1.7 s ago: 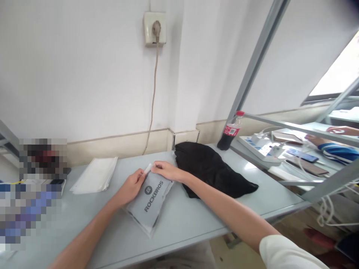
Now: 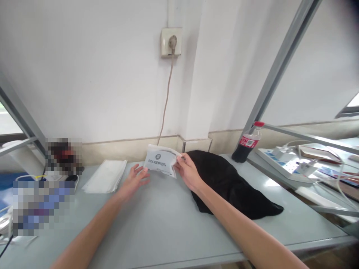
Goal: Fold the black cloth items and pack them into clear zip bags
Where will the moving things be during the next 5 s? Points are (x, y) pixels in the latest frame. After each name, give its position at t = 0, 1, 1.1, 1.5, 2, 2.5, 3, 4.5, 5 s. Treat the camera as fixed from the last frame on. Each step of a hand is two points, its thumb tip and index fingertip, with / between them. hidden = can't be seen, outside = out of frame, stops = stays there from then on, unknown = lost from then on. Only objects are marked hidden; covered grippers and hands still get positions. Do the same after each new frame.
clear ROCKBROS zip bag with black cloth inside: (161, 161) (140, 179) (128, 175) stops
black cloth balaclava: (223, 181) (223, 181) (223, 181) (223, 181) (213, 181) (209, 178) (189, 183) (165, 175) (165, 176)
left hand: (146, 167)/(140, 163) (148, 182)/(149, 170) (148, 182)/(148, 170) (148, 182)/(148, 171) (143, 180)/(143, 170) (141, 180)/(142, 170) (149, 176)/(152, 164) (159, 189)/(162, 191) (142, 182)/(154, 176)
right hand: (177, 156)/(180, 160) (177, 159)/(174, 161) (192, 151)/(189, 153) (209, 157)/(210, 156) (213, 156)/(214, 153) (213, 147)/(217, 146) (185, 163)/(180, 160) (170, 201)/(173, 189) (184, 180)/(178, 173)

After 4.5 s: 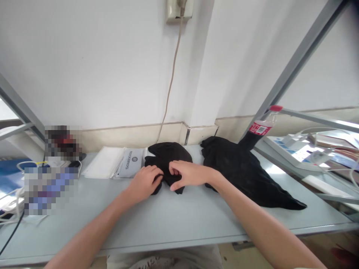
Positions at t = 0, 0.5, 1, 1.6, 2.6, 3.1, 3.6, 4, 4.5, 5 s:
black cloth balaclava: (168, 163) (167, 164) (173, 193) (169, 176) (169, 187) (172, 180) (171, 183) (176, 177) (181, 178) (184, 170)
left hand: (161, 176)/(164, 178) (144, 169)/(156, 163) (151, 219)/(162, 209) (151, 147)/(152, 147) (163, 222)/(166, 209) (156, 163)/(156, 161) (164, 177)/(161, 172) (159, 166)/(155, 157) (117, 156)/(113, 154) (117, 147)/(118, 148)
right hand: (172, 187)/(175, 176) (187, 168)/(181, 161) (208, 209)/(198, 206) (184, 148)/(183, 147) (190, 223)/(179, 201) (179, 159)/(182, 165) (172, 178)/(166, 165) (180, 176)/(178, 169) (175, 174)/(174, 168) (178, 163)/(176, 158)

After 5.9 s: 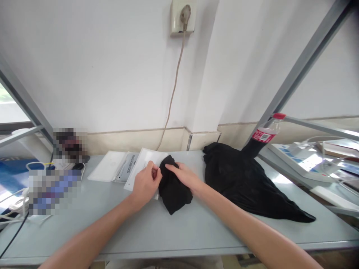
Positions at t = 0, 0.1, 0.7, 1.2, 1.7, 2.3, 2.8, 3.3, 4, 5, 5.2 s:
clear ROCKBROS zip bag: (144, 169) (145, 167) (155, 162) (161, 170) (154, 167) (153, 168) (152, 166) (155, 166) (158, 170) (159, 179) (158, 174)
black cloth balaclava: (174, 187) (175, 187) (173, 195) (178, 188) (174, 186) (171, 179) (169, 164) (170, 159) (172, 163) (171, 176) (168, 171)
left hand: (159, 170)/(157, 173) (159, 169)/(157, 173) (166, 176)/(165, 179) (158, 167)/(156, 162) (156, 166)/(153, 162) (155, 169)/(155, 167) (154, 164)/(153, 164) (158, 167)/(158, 164) (151, 159)/(157, 163) (155, 164)/(162, 170) (153, 161)/(160, 166)
right hand: (166, 166)/(166, 169) (167, 162)/(167, 170) (162, 171)/(159, 171) (168, 162)/(166, 162) (163, 171)/(158, 165) (166, 175)/(162, 170) (170, 162)/(170, 161) (172, 157)/(170, 163) (172, 159)/(168, 158) (165, 173)/(162, 171) (167, 162)/(162, 165)

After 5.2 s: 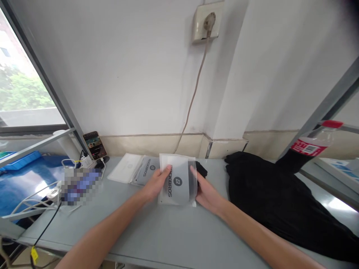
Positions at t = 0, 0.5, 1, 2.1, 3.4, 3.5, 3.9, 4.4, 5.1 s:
clear ROCKBROS zip bag: (178, 181) (184, 185) (187, 186) (182, 185) (177, 170) (182, 171) (186, 186) (189, 220) (187, 194)
black cloth balaclava: (187, 179) (186, 185) (188, 188) (184, 187) (177, 171) (182, 173) (186, 187) (190, 221) (187, 195)
left hand: (171, 166)/(177, 172) (183, 177)/(184, 177) (187, 183)/(187, 181) (182, 179)/(183, 180) (158, 156)/(158, 155) (163, 158)/(157, 149) (171, 171)/(171, 170) (179, 179)/(179, 180) (174, 177)/(170, 182)
right hand: (186, 169)/(180, 171) (183, 181)/(180, 176) (185, 179)/(182, 175) (183, 177)/(188, 181) (196, 162)/(197, 165) (199, 160)/(199, 162) (195, 163)/(195, 162) (184, 180)/(188, 185) (195, 164)/(199, 170)

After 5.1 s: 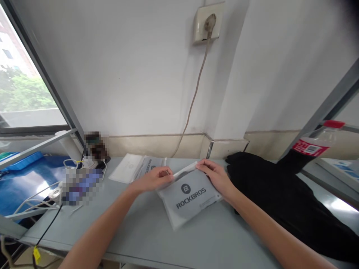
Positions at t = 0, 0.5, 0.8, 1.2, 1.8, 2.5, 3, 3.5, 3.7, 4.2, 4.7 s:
clear ROCKBROS zip bag: (188, 194) (180, 161) (150, 160) (157, 172) (156, 173) (153, 171) stops
black cloth balaclava: (188, 196) (180, 161) (148, 161) hidden hidden hidden hidden hidden hidden hidden hidden
black cloth balaclava: (279, 200) (279, 200) (279, 200) (279, 200) (279, 200) (279, 200) (279, 200) (279, 200) (267, 198) (263, 194) (267, 194)
left hand: (176, 177)/(172, 182) (165, 158)/(161, 156) (146, 148)/(143, 143) (158, 166)/(160, 158) (164, 170)/(165, 160) (162, 171)/(165, 164) stops
right hand: (196, 164)/(200, 171) (204, 159)/(204, 164) (179, 193)/(175, 193) (177, 193)/(176, 197) (177, 194)/(176, 198) (177, 194)/(176, 198) (177, 193)/(176, 197) (250, 150)/(250, 153) (260, 160)/(271, 158) (264, 157)/(269, 156) (260, 156)/(265, 156)

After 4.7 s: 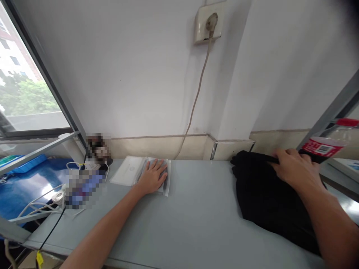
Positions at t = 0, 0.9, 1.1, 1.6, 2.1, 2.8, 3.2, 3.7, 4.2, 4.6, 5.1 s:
black cloth balaclava: (279, 199) (256, 199) (236, 209) (211, 197) (211, 195) (209, 191) (211, 195) (211, 198) (212, 230) (207, 223) (211, 207)
left hand: (166, 174)/(168, 166) (179, 184)/(178, 165) (198, 188)/(199, 188) (193, 204)/(196, 193) (184, 180)/(187, 179) (177, 165)/(180, 164) (201, 230)/(201, 212) (177, 197)/(187, 197) (187, 186)/(192, 181) (183, 166)/(184, 165) (200, 201)/(202, 183)
right hand: (268, 157)/(273, 157) (221, 173)/(218, 175) (205, 158)/(204, 162) (212, 165)/(217, 162) unknown

